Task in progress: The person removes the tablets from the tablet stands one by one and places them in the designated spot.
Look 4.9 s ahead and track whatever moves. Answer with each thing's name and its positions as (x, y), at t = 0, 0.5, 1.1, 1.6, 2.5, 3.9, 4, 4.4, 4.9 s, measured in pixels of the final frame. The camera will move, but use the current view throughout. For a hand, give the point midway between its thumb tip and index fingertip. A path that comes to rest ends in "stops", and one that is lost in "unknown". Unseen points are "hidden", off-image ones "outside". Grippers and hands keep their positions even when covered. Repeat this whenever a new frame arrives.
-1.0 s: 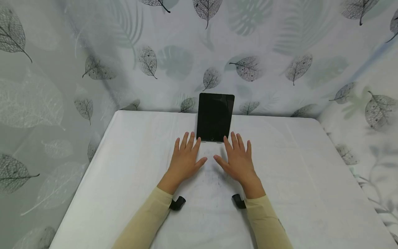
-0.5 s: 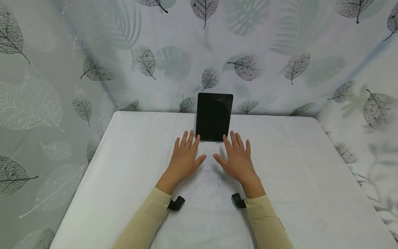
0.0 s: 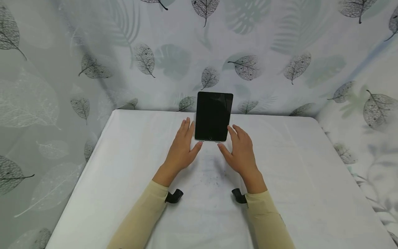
black tablet: (214, 116) (214, 116) (214, 117) (213, 118) (214, 118) (233, 109) (237, 109) (249, 108) (253, 116)
left hand: (199, 132) (202, 120) (201, 125) (200, 129) (199, 132) (217, 125) (220, 124) (234, 125) (240, 130)
right hand: (226, 135) (230, 121) (228, 127) (227, 132) (226, 136) (248, 128) (251, 127) (265, 125) (270, 130)

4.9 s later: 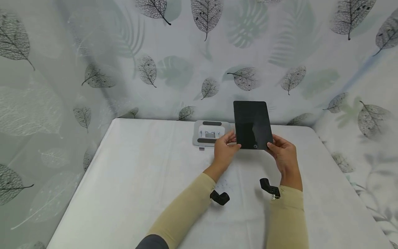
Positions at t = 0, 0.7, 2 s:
black tablet: (252, 124) (252, 139) (249, 143)
left hand: (239, 138) (243, 149) (243, 154)
right hand: (269, 138) (269, 150) (266, 154)

